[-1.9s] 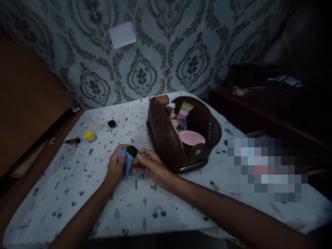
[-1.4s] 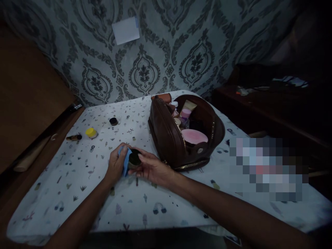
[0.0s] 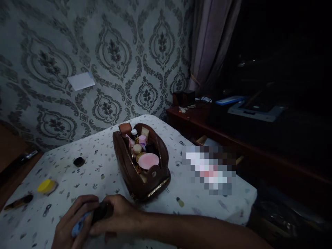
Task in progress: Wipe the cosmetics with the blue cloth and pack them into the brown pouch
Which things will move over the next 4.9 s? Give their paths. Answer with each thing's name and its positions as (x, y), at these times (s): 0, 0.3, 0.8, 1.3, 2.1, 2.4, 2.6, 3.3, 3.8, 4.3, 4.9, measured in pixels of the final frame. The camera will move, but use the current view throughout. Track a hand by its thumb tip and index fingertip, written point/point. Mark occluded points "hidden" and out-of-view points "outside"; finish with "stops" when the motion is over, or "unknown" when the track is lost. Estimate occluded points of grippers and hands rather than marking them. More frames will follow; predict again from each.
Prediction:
blue cloth: (79, 225) (71, 198) (94, 184) (97, 197) stops
jar with dark green lid: (101, 212) (91, 215) (102, 219) (115, 212) (128, 191) (144, 142) (143, 127) (127, 132) hidden hidden (132, 138)
left hand: (91, 212)/(99, 207) (83, 186)/(89, 191) (108, 178)/(107, 178) (104, 179)/(105, 169) (131, 141)/(131, 142) (131, 139)/(130, 143) (130, 140)/(130, 143) (128, 140)/(129, 142) (128, 141)/(129, 143) (129, 141)/(128, 143) (126, 140)/(130, 135)
right hand: outside/(94, 222) outside/(84, 220) outside/(91, 211) outside/(104, 204) (121, 216)/(119, 182) (139, 148)/(141, 139) (139, 130)/(141, 125) (129, 137)/(127, 134) (128, 139)/(127, 134) (131, 142)/(130, 139) (137, 133)/(132, 134)

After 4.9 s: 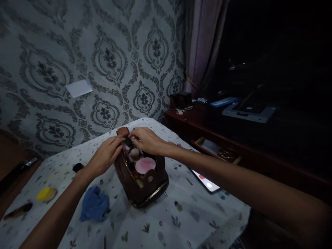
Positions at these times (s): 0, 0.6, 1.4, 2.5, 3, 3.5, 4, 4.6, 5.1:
round pink cosmetic container: (145, 165) (145, 165) (145, 165) (135, 159) (135, 163) (134, 162) (134, 162) (135, 164) (137, 166)
left hand: (122, 146)/(127, 140) (88, 188)/(91, 178) (84, 201)/(88, 193) (84, 206)/(88, 197) stops
right hand: (132, 138)/(128, 139) (137, 159)/(138, 163) (133, 158)/(138, 162) (137, 170)/(131, 159) (139, 166)/(132, 157) (136, 163)/(133, 156) (135, 163)/(134, 156) (134, 163)/(134, 157) (137, 171)/(135, 161)

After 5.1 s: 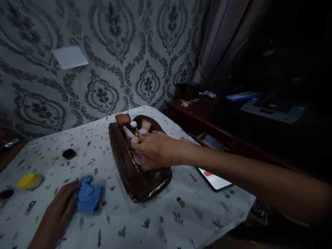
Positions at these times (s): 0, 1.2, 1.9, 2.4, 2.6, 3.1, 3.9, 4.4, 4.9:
round pink cosmetic container: (140, 158) (149, 163) (146, 165) (140, 160) (140, 157) (140, 159) (140, 161) (141, 160) (138, 158)
right hand: (141, 165)/(137, 153) (160, 173)/(143, 161) (144, 156)/(133, 153) (141, 160)/(135, 156) (142, 164)/(139, 156) (140, 161)/(135, 157) (144, 157)/(140, 156) (143, 160)/(140, 156) (139, 162)/(136, 159)

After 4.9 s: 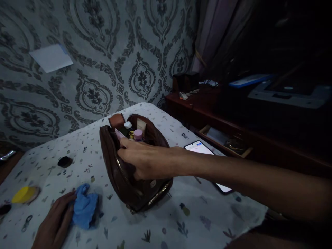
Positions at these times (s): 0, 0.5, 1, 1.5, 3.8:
round pink cosmetic container: (132, 164) (130, 162) (139, 153) (137, 151) (136, 151)
left hand: (71, 209)/(77, 197) (70, 209)/(76, 197) (72, 210)/(77, 196) (72, 210)/(77, 195) (29, 196)/(24, 187)
right hand: (132, 170)/(128, 168) (137, 175)/(125, 162) (147, 162)/(131, 151) (147, 157)/(133, 148) outside

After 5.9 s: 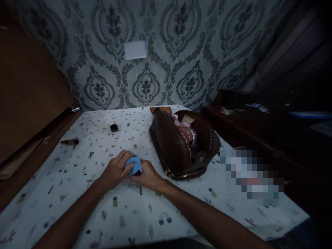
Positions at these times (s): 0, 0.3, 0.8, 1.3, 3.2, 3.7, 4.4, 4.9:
blue cloth: (134, 165) (132, 164) (132, 163) (132, 162) (122, 161) (126, 154) stops
small jar with yellow lid: hidden hidden hidden (133, 168) (131, 158) stops
left hand: (132, 162)/(135, 159) (133, 160)/(131, 162) (127, 158)/(128, 159) (127, 156)/(128, 159) (119, 145)/(124, 149) (129, 157)/(129, 149) (129, 156)/(129, 154) (130, 155)/(130, 155)
right hand: (129, 176)/(132, 170) (127, 178)/(128, 169) (129, 171)/(128, 171) (124, 180)/(132, 168) (132, 160)/(135, 160) (135, 159)/(134, 156) (133, 160)/(132, 160) (130, 165)/(133, 158)

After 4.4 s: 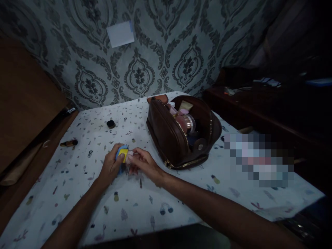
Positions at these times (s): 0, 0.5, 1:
right hand: (127, 156)/(129, 155) (124, 161)/(130, 153) (130, 147)/(128, 160)

